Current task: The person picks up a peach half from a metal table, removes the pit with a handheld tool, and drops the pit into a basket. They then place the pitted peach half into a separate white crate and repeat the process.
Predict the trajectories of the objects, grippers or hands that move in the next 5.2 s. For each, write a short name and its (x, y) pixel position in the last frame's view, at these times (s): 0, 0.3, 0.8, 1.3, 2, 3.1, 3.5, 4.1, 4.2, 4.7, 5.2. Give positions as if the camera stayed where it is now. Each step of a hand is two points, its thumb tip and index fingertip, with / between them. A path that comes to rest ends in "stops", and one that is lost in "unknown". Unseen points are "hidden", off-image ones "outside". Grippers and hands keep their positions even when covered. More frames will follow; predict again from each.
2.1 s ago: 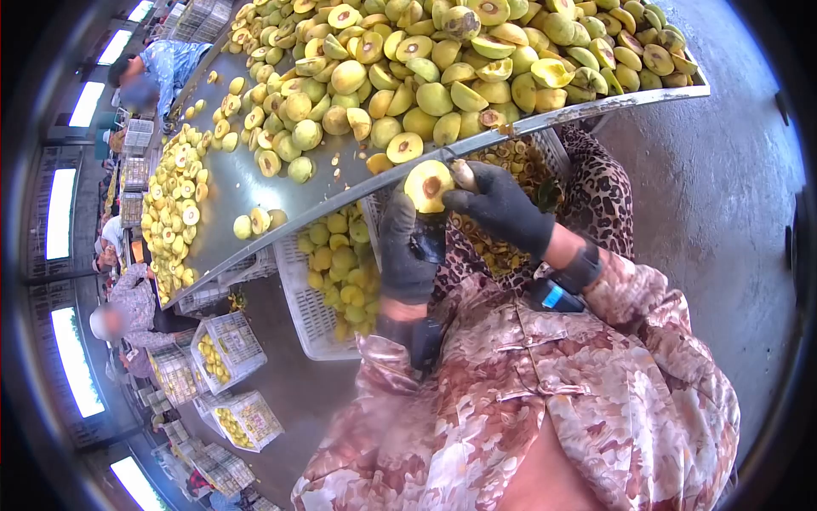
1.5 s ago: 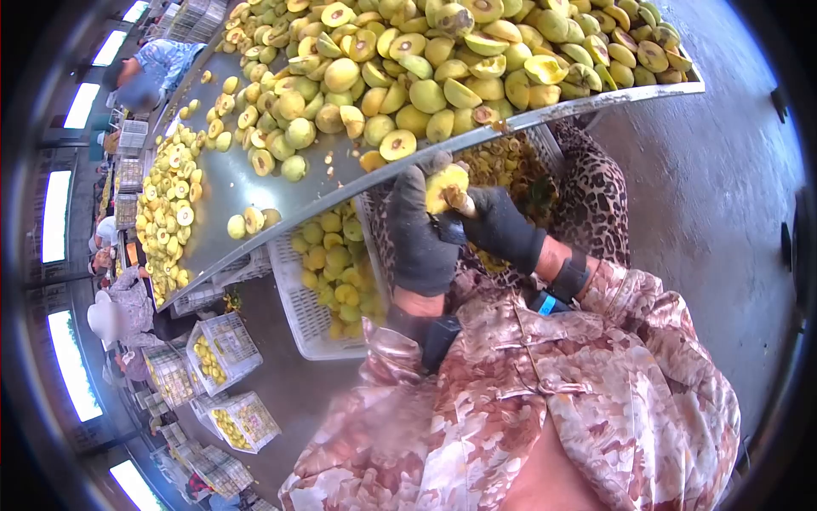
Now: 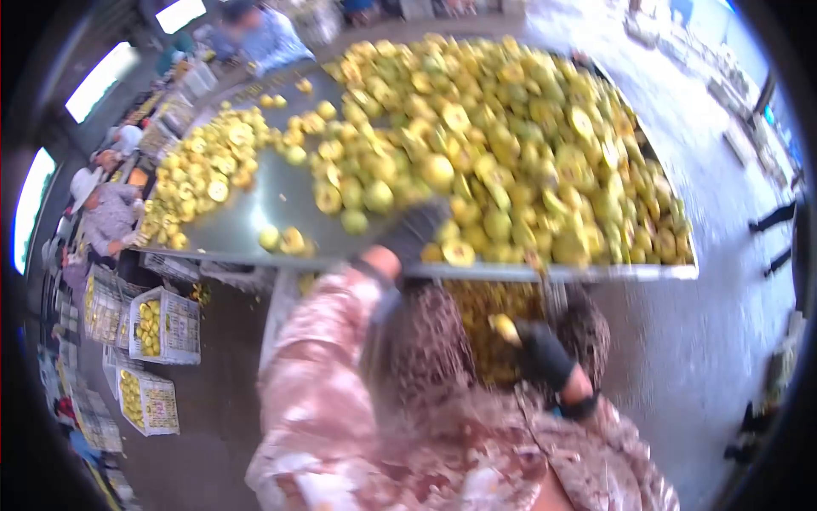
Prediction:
pitting tool with metal loop: (514, 336) (523, 327) (493, 304) (503, 311) (505, 309) (504, 314) (506, 322) (490, 340) (483, 364) (504, 339) (494, 292)
yellow peach half: hidden (414, 221) (484, 293) (494, 298) (493, 294) (488, 301) (503, 301) (492, 315) (437, 303) hidden hidden
yellow peach half: (390, 218) (390, 218) (390, 218) (390, 218) (390, 218) (390, 218) (390, 218) (390, 218) (390, 218) (394, 216) (484, 283)
peach pit with yellow flesh: (504, 328) (513, 303) hidden hidden hidden hidden hidden hidden hidden hidden hidden
peach pit with yellow flesh: hidden hidden (489, 297) (502, 304) (501, 300) (498, 305) (507, 314) (486, 335) (476, 356) hidden hidden
left hand: (429, 228)/(446, 210) (413, 235)/(411, 218) (481, 297)/(485, 273) (468, 278)/(500, 273) (464, 274)/(498, 270) (467, 275)/(494, 273) (481, 270)/(509, 280) (475, 273)/(506, 298) (399, 274)/(443, 285) (395, 231)/(398, 208) (469, 277)/(479, 256)
right hand: (504, 350)/(500, 329) (517, 347)/(516, 334) (486, 320)/(482, 309) (493, 320)/(503, 291) (495, 320)/(501, 301) (497, 323)/(501, 317) (498, 331)/(492, 320) (481, 360)/(474, 347) (475, 373)/(468, 353) (496, 352)/(505, 346) (482, 303)/(484, 305)

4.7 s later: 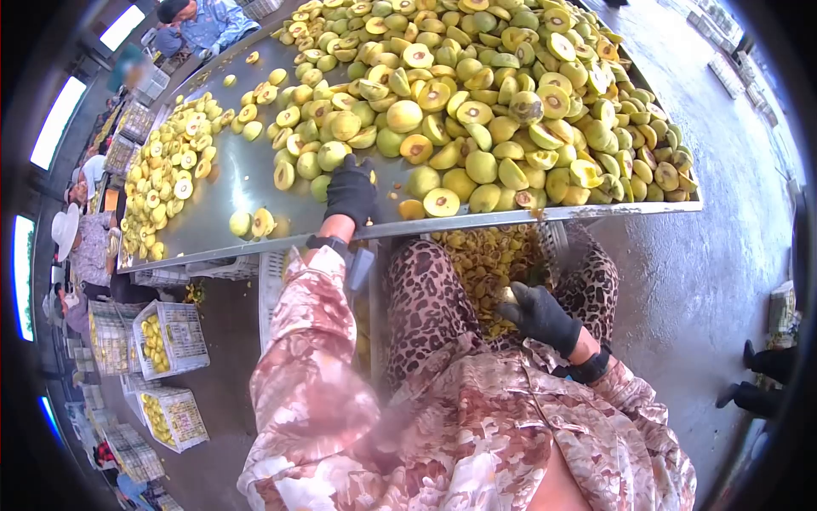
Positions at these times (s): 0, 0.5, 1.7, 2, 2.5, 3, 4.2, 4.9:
pitting tool with metal loop: (506, 295) (487, 248) (501, 262) (500, 267) (503, 277) (503, 314) (489, 256) (470, 307)
yellow peach half: (365, 174) (474, 242) (500, 248) (506, 253) (525, 264) (391, 267) hidden hidden
yellow-green peach half: (333, 156) (333, 156) (333, 156) (333, 156) (333, 156) (333, 156) (477, 245) (471, 279)
peach pit with yellow flesh: hidden (483, 239) (501, 258) (500, 267) (499, 283) (497, 299) hidden hidden
left hand: (370, 189)/(368, 163) (455, 237)/(464, 210) (467, 218)/(497, 222) (479, 219)/(503, 225) (525, 238)/(516, 236) (348, 241)/(386, 245) (439, 235)/(462, 216) (437, 226)/(464, 253)
right hand: (499, 311)/(508, 302) (476, 263)/(478, 263) (490, 275)/(487, 253) (490, 283)/(476, 273) (495, 292)/(481, 304) (494, 322)/(487, 295) (481, 268)/(475, 262) (472, 318)/(453, 317)

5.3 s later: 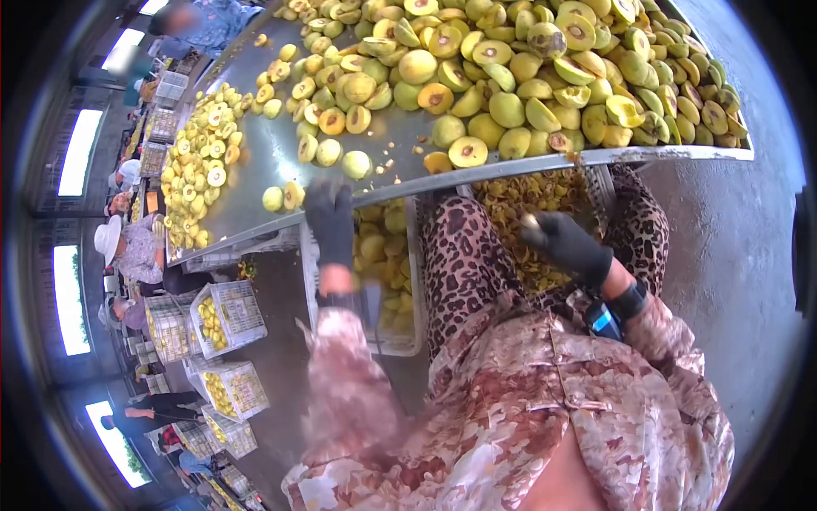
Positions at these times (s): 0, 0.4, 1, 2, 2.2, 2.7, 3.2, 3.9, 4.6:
pitting tool with metal loop: (529, 224) (496, 210) (519, 229) (522, 237) (540, 238) (540, 231) (541, 250) (558, 220) (542, 204)
yellow-green peach half: (356, 164) (421, 162) (504, 230) (508, 242) (524, 234) (586, 257) (390, 245) hidden hidden
yellow peach half: (360, 87) (360, 87) (360, 87) (360, 87) (360, 87) (360, 87) (360, 87) (390, 91) (537, 189)
peach pit with yellow flesh: hidden (421, 162) (502, 227) (508, 237) (516, 238) (534, 239) (550, 241) hidden hidden
left hand: (348, 183)/(329, 175) (417, 168)/(415, 139) (476, 190)/(505, 196) (483, 200)/(516, 212) (509, 198)/(520, 200) (540, 184)/(561, 204) (346, 210)/(391, 225) (393, 92)/(397, 84) (486, 162)/(524, 149)
right hand: (526, 234)/(532, 242) (488, 222)/(484, 233) (516, 249)/(521, 241) (516, 258)/(524, 254) (536, 258)/(528, 245) (524, 253)/(503, 222) (531, 276)/(531, 270) (545, 240)/(550, 236) (528, 220)/(518, 212)

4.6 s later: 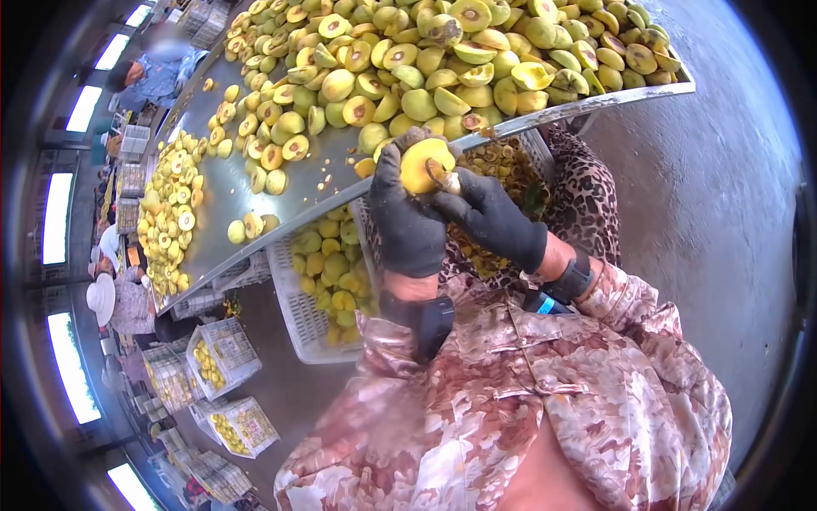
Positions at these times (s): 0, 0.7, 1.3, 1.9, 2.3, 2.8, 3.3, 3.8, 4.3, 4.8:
pitting tool with metal loop: (447, 180) (465, 187) (427, 171) (445, 173) (450, 192) (448, 273) (477, 202) (419, 164) (449, 184) (439, 219)
orange-yellow peach half: (359, 111) (359, 111) (397, 157) (422, 163) (431, 175) (391, 218) hidden hidden hidden hidden
large yellow peach half: (337, 84) (337, 84) (337, 84) (337, 84) (337, 84) (337, 84) (346, 83) (394, 159) (435, 161) (433, 189)
peach pit with yellow flesh: hidden hidden (402, 157) (427, 164) (437, 185) (433, 282) hidden hidden hidden hidden
left hand: (379, 155)/(415, 135) (354, 118)/(331, 107) (361, 159)/(390, 138) (375, 150)/(413, 132) (380, 146)/(422, 147) (348, 184)/(400, 200) (353, 99)/(347, 66) (349, 162)/(378, 141) (390, 139)/(426, 137) (375, 154)/(430, 160)
right hand: (434, 197)/(428, 194) (468, 202)/(478, 194) (424, 187)/(422, 179) (433, 193)/(429, 169) (443, 208)/(435, 185) (453, 291)/(438, 276) (470, 224)/(474, 223) (414, 180)/(414, 173) (439, 196)/(430, 181) (434, 243)/(410, 218)

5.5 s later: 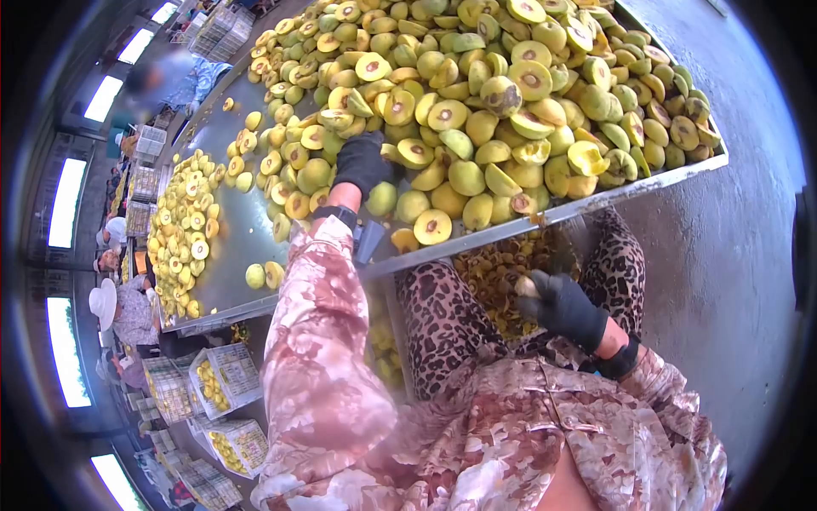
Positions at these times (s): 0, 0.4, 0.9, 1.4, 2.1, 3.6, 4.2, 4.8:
pitting tool with metal loop: (523, 286) (486, 260) (515, 299) (532, 282) (484, 258) (497, 300) (490, 297) (508, 281)
yellow peach half: hidden (446, 235) (537, 299) hidden hidden hidden hidden hidden
yellow peach half: hidden hidden hidden hidden (442, 228) (479, 304) (467, 290) (505, 275)
left hand: (394, 167)/(382, 140) (453, 241)/(445, 199) (506, 272)/(536, 281) (339, 191)/(328, 184) (410, 235)/(432, 201) (497, 314)/(469, 276) (436, 293)/(460, 246) (461, 241)/(504, 250)
right hand: (517, 306)/(528, 297) (490, 285)/(475, 261) (496, 314)/(488, 289) (536, 291)/(537, 290) (477, 277)/(477, 268) (516, 302)/(512, 292) (475, 314)/(471, 314) (483, 301)/(475, 293)

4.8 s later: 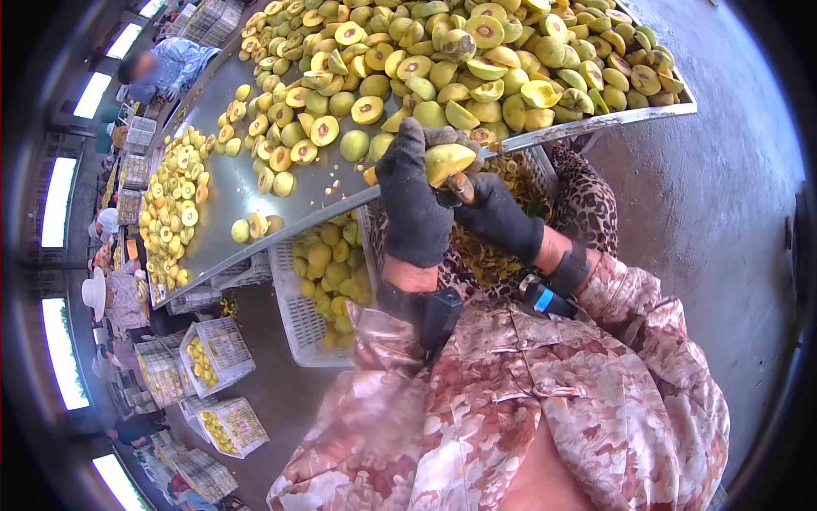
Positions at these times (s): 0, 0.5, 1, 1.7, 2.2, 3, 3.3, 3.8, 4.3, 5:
pitting tool with metal loop: (461, 187) (490, 179) hidden hidden hidden (485, 242) (492, 224) (415, 179) (430, 180) hidden
yellow peach half: (448, 162) (493, 160) (588, 142) (636, 149) (565, 204) hidden hidden hidden hidden hidden
yellow peach half: (304, 151) (304, 151) (304, 151) (304, 151) (304, 151) (304, 151) (314, 141) (389, 172) (416, 163) (321, 247)
left hand: (403, 128)/(447, 143) (474, 117)/(500, 136) (580, 90)/(588, 116) (642, 119)/(636, 129) (574, 185)/(562, 169) (271, 190)/(260, 190) (319, 139)/(309, 143) (355, 172)/(381, 146) (371, 155)/(406, 134) (297, 214)/(302, 222)
right hand: (438, 205)/(430, 199) (476, 177)/(468, 174) (523, 160)/(517, 131) (562, 188)/(560, 140) (501, 253)/(480, 220) (481, 256)/(496, 247) (488, 238)/(503, 230) (409, 194)/(412, 188) (426, 200)/(425, 186) (514, 248)/(517, 233)

